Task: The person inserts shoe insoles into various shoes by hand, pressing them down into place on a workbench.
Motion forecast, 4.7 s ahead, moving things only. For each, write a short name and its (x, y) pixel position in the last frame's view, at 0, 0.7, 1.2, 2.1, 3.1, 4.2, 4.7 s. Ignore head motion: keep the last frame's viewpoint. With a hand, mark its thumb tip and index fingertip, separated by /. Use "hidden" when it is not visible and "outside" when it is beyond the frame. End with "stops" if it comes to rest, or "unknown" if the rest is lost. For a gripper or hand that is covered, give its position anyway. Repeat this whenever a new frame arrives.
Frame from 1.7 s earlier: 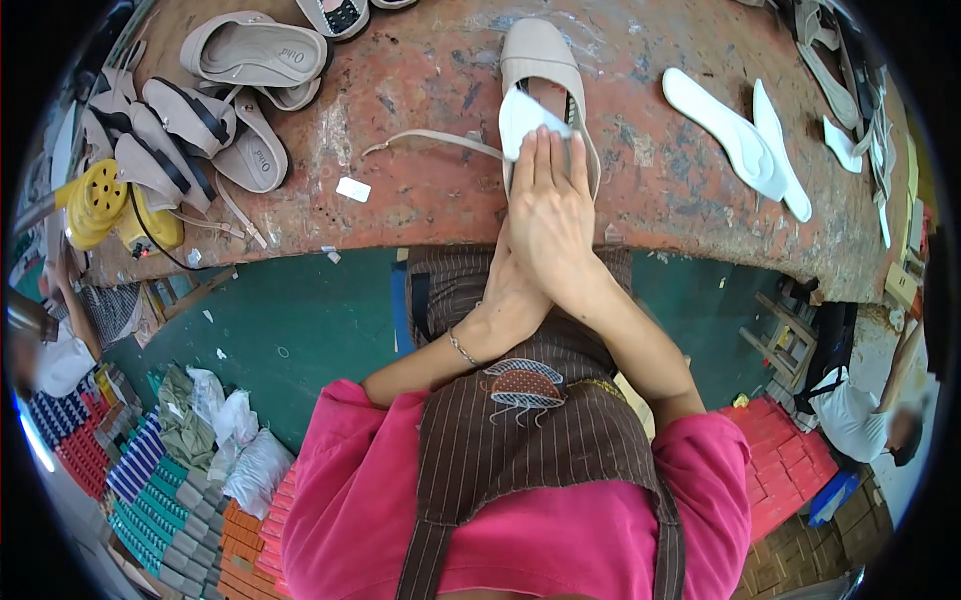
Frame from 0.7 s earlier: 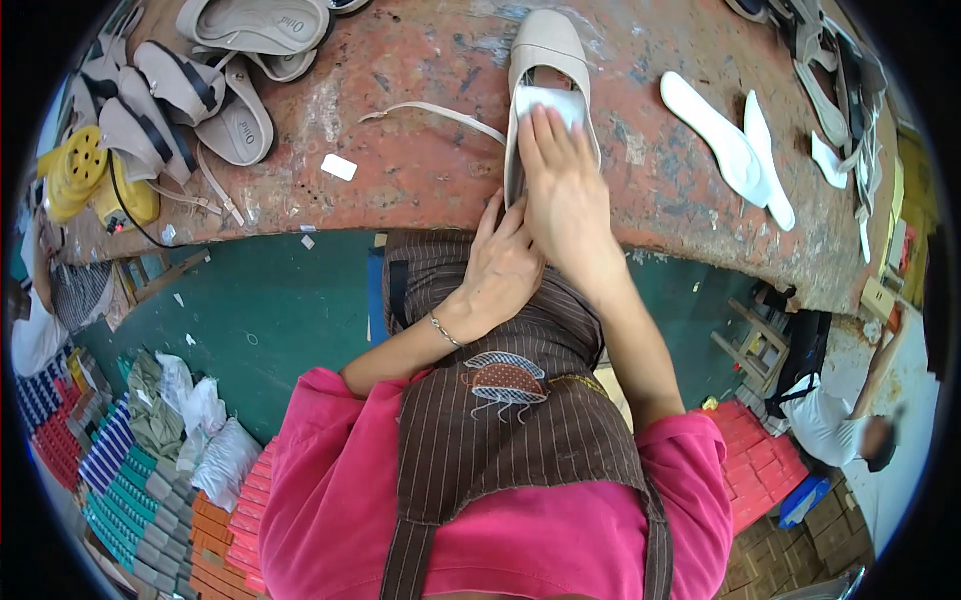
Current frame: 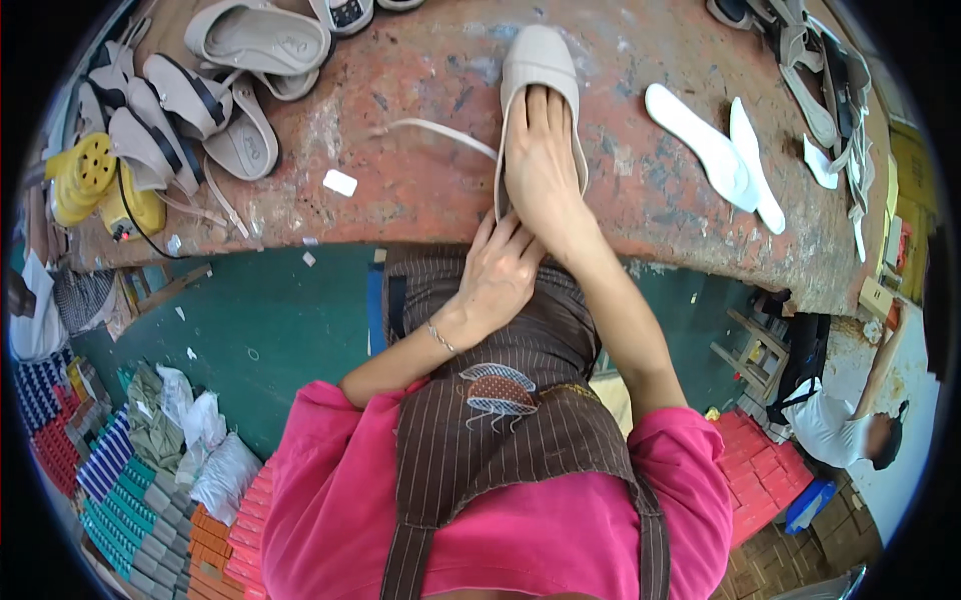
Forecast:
beige flat shoe with strap: (541, 123) (175, 52) outside stops
beige insole with white underside: (368, 55) (162, 40) hidden hidden hidden hidden hidden
beige flat shoe with strap: hidden outside outside (531, 198) (521, 193) (568, 138) (579, 142)
beige insole with white underside: (703, 145) (701, 147) (754, 204) (584, 208) (544, 197) (551, 163) (563, 133)
left hand: (531, 257)/(544, 230) (225, 142)/(211, 111) outside (473, 203)/(440, 137) (433, 150)/(432, 156) (553, 283)/(567, 249) (559, 278)/(569, 241)
right hand: (523, 126)/(522, 87) (696, 149)/(702, 118) (783, 194)/(764, 153) (542, 226)/(541, 194) (526, 230)/(520, 218) (559, 187)/(570, 140) (560, 163)/(579, 117)

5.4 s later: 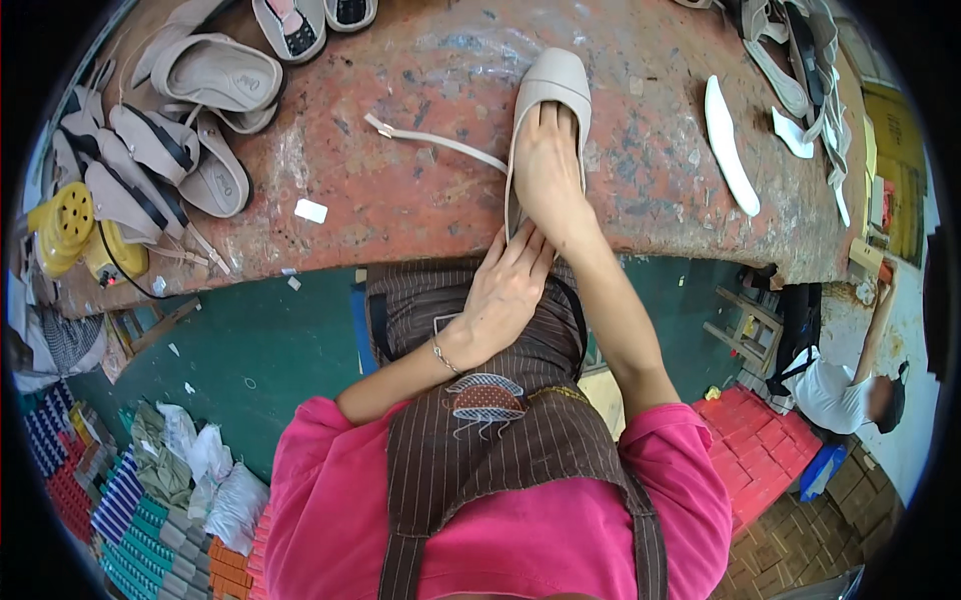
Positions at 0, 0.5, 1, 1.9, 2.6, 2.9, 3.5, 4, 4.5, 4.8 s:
beige flat shoe with strap: (548, 142) (538, 127) (135, 84) stops
beige flat shoe with strap: outside outside outside (489, 188) (488, 193) (494, 193) (521, 141) (518, 128) stops
beige insole with white underside: (728, 147) (728, 147) (714, 159) (569, 179) (512, 197) (512, 195) (519, 179) (510, 150) hidden hidden
left hand: (530, 275)/(545, 239) (542, 215)/(537, 199) (304, 22)/outside (414, 213)/(370, 168) (399, 179)/(392, 179) (389, 172)/(389, 180) (519, 278)/(509, 262) (525, 281)/(529, 236) (520, 274)/(526, 240) (520, 267)/(524, 233)
right hand: (529, 151)/(535, 103) (660, 160)/(661, 132) (720, 183)/(737, 161) (617, 218)/(601, 174) (455, 221)/(432, 193) (464, 229)/(436, 204) (540, 202)/(540, 177) (517, 170)/(520, 114) (509, 161)/(525, 126) (499, 141)/(505, 113)

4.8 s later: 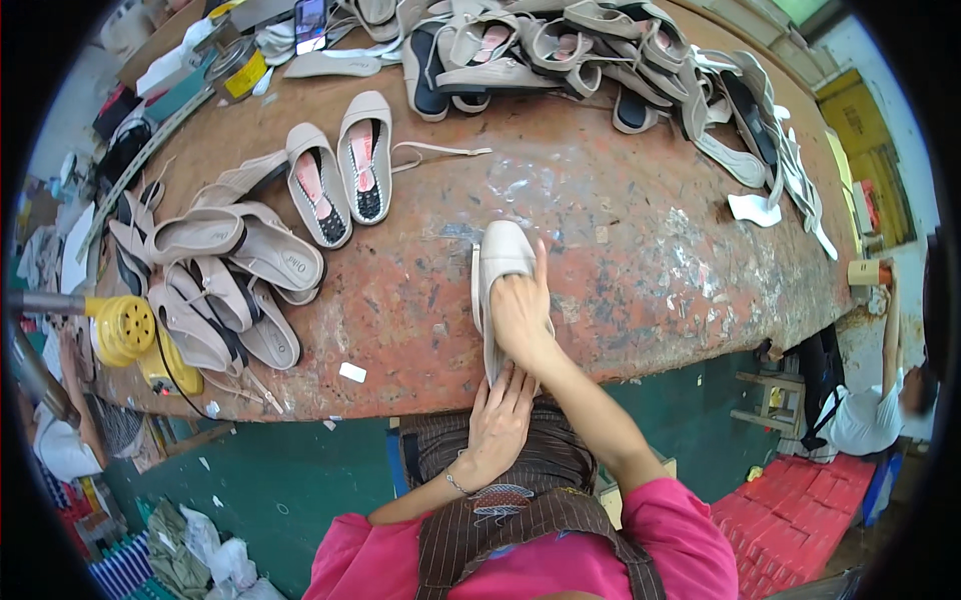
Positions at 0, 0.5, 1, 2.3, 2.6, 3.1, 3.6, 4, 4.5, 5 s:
beige flat shoe with strap: (509, 297) (335, 259) (170, 272) stops
beige flat shoe with strap: hidden hidden hidden (545, 303) (545, 303) (545, 303) (545, 303) (504, 331) (499, 346) (497, 351)
beige insole with white underside: (754, 210) (754, 210) (742, 197) (517, 331) (546, 350) (581, 369) (588, 362) (588, 344) (505, 346) (511, 350)
beige flat shoe with strap: hidden hidden hidden (520, 230) (513, 233) (489, 198) (416, 113) stops
beige flat shoe with strap: hidden hidden hidden (446, 153) (434, 204) stops
left hand: (527, 408)/(527, 379) (315, 330)/(305, 307) (455, 114)/(462, 75) (429, 179)/(450, 139) (481, 242)/(468, 241) (462, 163)/(460, 159) (457, 193)/(439, 164) (466, 374)/(481, 363) (434, 362)/(412, 339) (417, 338)/(416, 346)
right hand: (497, 308)/(500, 282) (705, 264)/(708, 237) (742, 218)/(742, 212) (520, 354)/(515, 311) (542, 356)/(526, 329) (596, 339)/(556, 343) (611, 331)/(570, 330) (584, 376)/(577, 348) (474, 368)/(459, 354) (466, 383)/(443, 367)

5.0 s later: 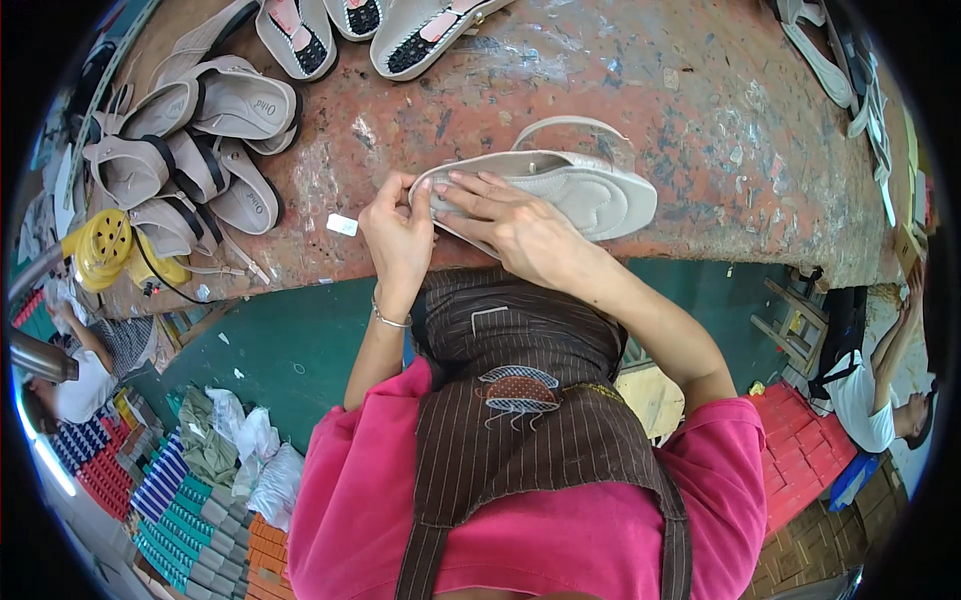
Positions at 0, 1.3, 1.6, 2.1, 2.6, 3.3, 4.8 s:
beige flat shoe with strap: (526, 199) (551, 141) (550, 140) (550, 140) (550, 129) (74, 125) hidden
beige insole with white underside: (544, 199) (547, 160) (544, 126) hidden hidden (78, 156) hidden
beige flat shoe with strap: outside outside outside outside outside outside (528, 184)
beige insole with white underside: (820, 63) (820, 63) (820, 63) (820, 63) (820, 63) (820, 65) (553, 187)
left hand: (424, 179)/(423, 188) (559, 275)/(564, 231) (558, 275)/(562, 234) (580, 261)/(582, 218) (551, 267)/(561, 233) (155, 217)/(128, 195) (475, 222)/(422, 179)
right hand: (484, 236)/(455, 215) (553, 177)/(556, 118) (549, 170)/(565, 112) (555, 154)/(565, 110) (527, 151)/(539, 122) (807, 94)/(813, 69) (528, 219)/(505, 199)

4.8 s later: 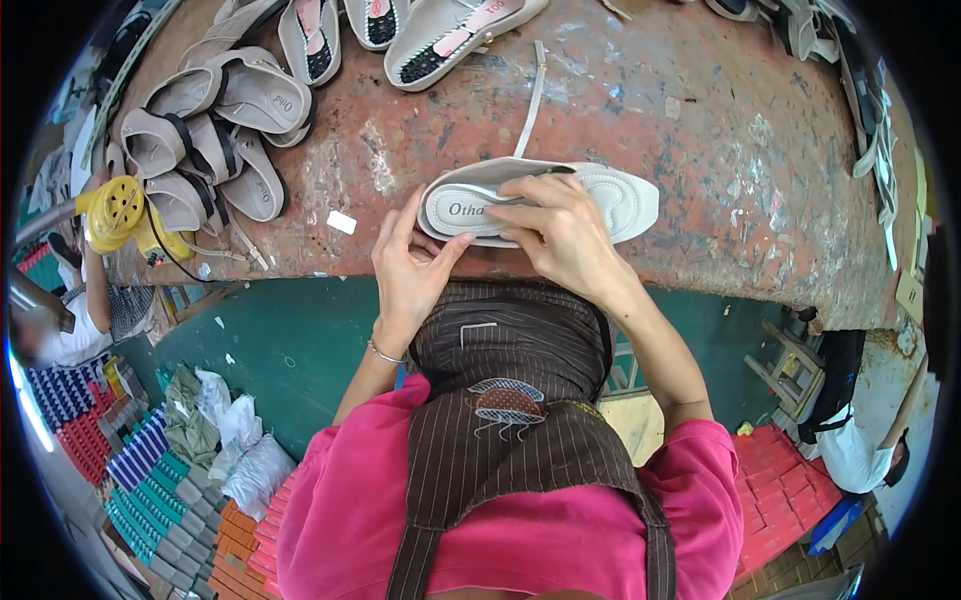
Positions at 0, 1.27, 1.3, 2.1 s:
beige flat shoe with strap: (526, 202) (552, 184) (555, 183) (560, 170)
beige insole with white underside: (544, 206) (556, 189) (554, 197) (529, 206)
left hand: (468, 234)/(422, 187) (509, 269)/(487, 282) (518, 280)/(498, 284) (540, 297)/(550, 264)
right hand: (518, 235)/(497, 213) (613, 146)/(624, 117) (604, 165)/(610, 130) (555, 185)/(572, 145)

